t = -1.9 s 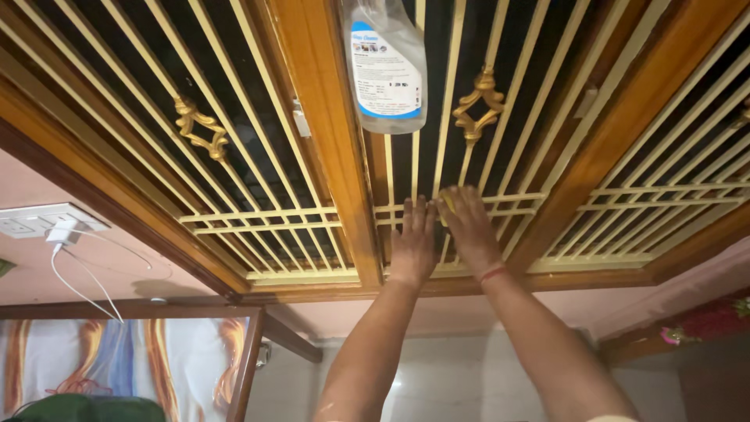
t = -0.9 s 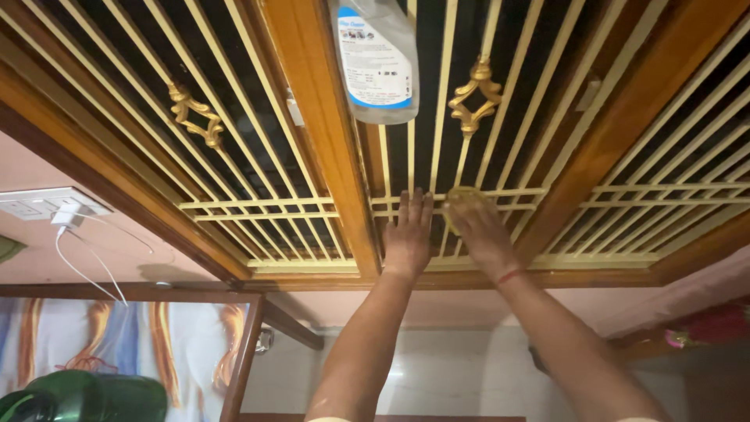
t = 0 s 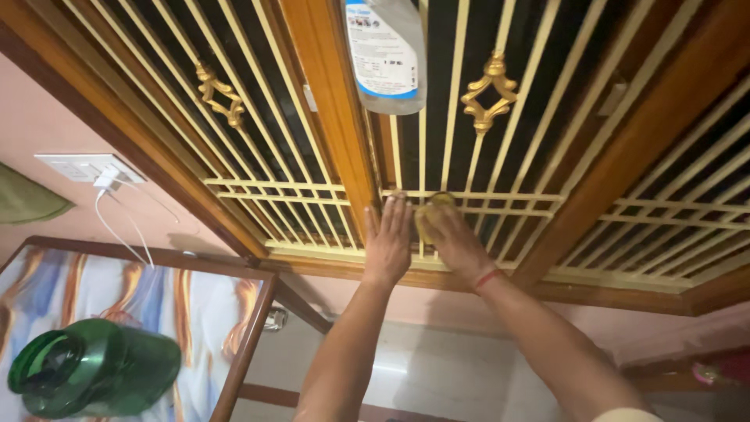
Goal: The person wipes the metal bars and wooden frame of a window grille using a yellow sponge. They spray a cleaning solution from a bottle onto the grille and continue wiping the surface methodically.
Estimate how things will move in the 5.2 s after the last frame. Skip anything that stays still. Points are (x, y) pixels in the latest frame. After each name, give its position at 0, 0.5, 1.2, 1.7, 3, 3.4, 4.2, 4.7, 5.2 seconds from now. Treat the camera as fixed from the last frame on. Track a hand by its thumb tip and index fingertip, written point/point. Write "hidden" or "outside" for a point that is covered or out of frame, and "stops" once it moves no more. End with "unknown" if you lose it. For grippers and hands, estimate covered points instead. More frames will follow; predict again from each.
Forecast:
yellow sponge: (436, 209) (450, 213) (445, 205) (551, 232) (467, 219) (462, 224) (442, 224) (490, 218) (404, 210)
left hand: (401, 234)/(408, 200) (400, 245)/(410, 214) (422, 235)/(425, 205) (423, 238)/(426, 204) (413, 238)/(414, 204) (406, 237)/(413, 205) (404, 236)/(410, 205) (408, 239)/(408, 206) (398, 239)/(402, 227)
right hand: (431, 234)/(412, 216) (452, 233)/(434, 215) (445, 233)/(429, 212) (561, 251)/(551, 221) (477, 235)/(468, 212) (470, 229)/(459, 212) (453, 229)/(439, 210) (490, 234)/(490, 211) (408, 221)/(399, 205)

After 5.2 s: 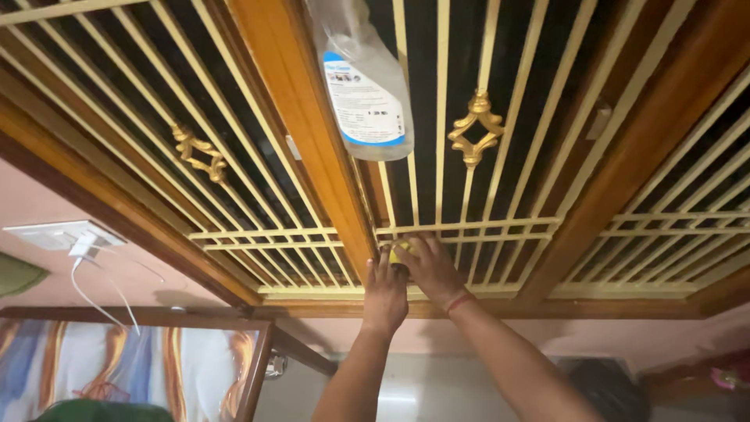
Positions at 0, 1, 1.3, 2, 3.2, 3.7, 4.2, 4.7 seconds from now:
yellow sponge: (402, 251) (624, 100) (614, 113) outside (687, 13) (687, 33) hidden hidden
left hand: (399, 280)/(401, 266) (426, 275)/(436, 251) (482, 226)/(500, 192) outside outside outside outside outside
right hand: (408, 261)/(396, 246) (639, 105)/(614, 91) (616, 129)/(595, 102) outside (648, 48)/outside (619, 77)/outside unknown

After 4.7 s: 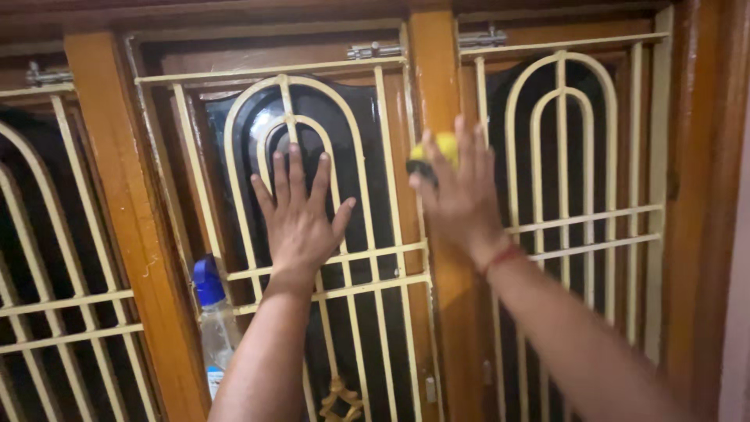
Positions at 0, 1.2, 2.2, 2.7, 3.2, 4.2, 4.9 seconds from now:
yellow sponge: (432, 155) (432, 29) (427, 72) (413, 127) (421, 148) (417, 117) hidden
left hand: (350, 203)/(324, 157) (350, 193)/(324, 147) (350, 200)/(323, 153) (339, 201)/(316, 152) (256, 191)/(238, 142) (255, 201)/(241, 154) (252, 197)/(234, 151)
right hand: (411, 174)/(426, 131) (407, 56)/(431, 0) (407, 92)/(415, 53) (403, 142)/(403, 95) (405, 180)/(398, 144) (400, 149)/(385, 106) (365, 180)/(370, 118)

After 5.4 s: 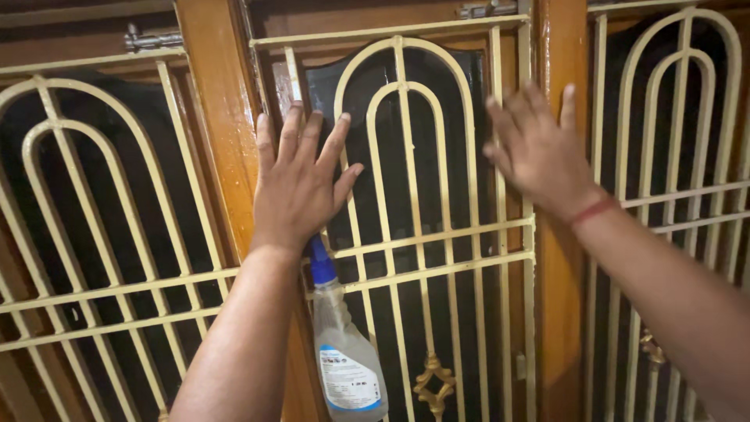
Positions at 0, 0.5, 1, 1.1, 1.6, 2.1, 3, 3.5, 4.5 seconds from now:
yellow sponge: hidden (498, 204) (493, 40) (491, 38) (497, 193) (476, 131) (499, 193) (450, 96) (447, 97)
right hand: (485, 153)/(485, 95) (486, 232)/(493, 188) (451, 58)/outside (452, 61)/outside (499, 203)/(485, 186) (446, 142)/(459, 89) (471, 210)/(465, 179) (421, 111)/(438, 60) (415, 141)/(430, 81)

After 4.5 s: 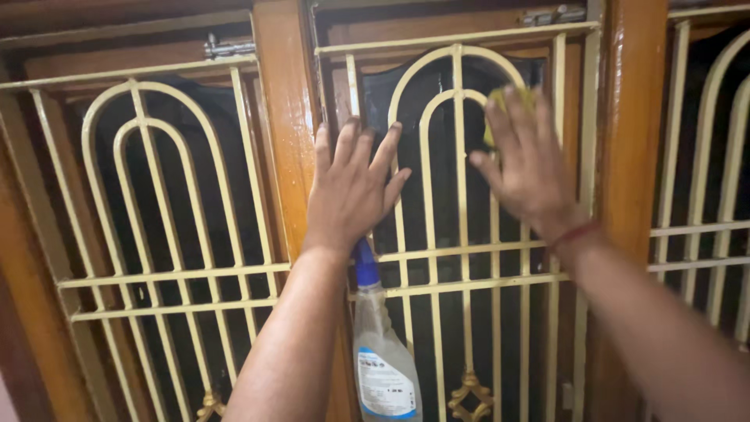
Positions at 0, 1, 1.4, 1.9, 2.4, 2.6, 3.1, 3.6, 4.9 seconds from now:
yellow sponge: (506, 111) hidden hidden (520, 206) (477, 113) (480, 179) (451, 199) (439, 117) (409, 228)
left hand: (408, 170)/(394, 123) (413, 169)/(398, 119) (409, 170)/(395, 119) (413, 169)/(399, 120) (414, 169)/(400, 122) (414, 171)/(398, 122) (409, 168)/(398, 122) (405, 163)/(387, 116) (386, 153)/(365, 113)
right hand: (471, 154)/(489, 96) (459, 91)/(462, 46) (488, 151)/(497, 112) (530, 209)/(525, 196) (459, 123)/(468, 78) (458, 205)/(476, 154) (443, 215)/(443, 177) (431, 124)/(437, 81) (417, 247)/(397, 232)

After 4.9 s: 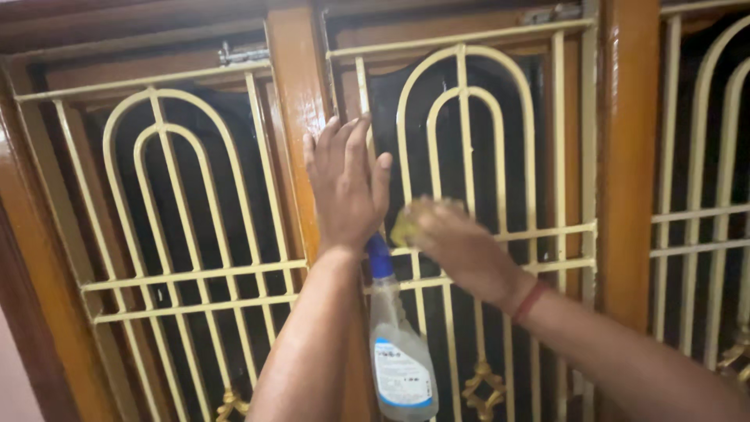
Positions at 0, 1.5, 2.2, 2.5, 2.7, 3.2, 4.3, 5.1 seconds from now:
yellow sponge: (410, 224) (394, 86) (498, 218) (548, 129) (534, 50) hidden (427, 42) (550, 37)
left hand: (386, 153)/(365, 115) (361, 141)/(335, 105) (369, 142)/(345, 108) (380, 147)/(354, 109) (388, 152)/(361, 110) (393, 151)/(363, 109) (391, 151)/(364, 112) (382, 152)/(362, 112)
right hand: (419, 241)/(399, 228) (381, 132)/(371, 93) (506, 235)/(495, 225) (547, 154)/(552, 130) (545, 70)/(550, 46) (482, 19)/(463, 15) (439, 51)/(431, 28) (546, 68)/(551, 22)

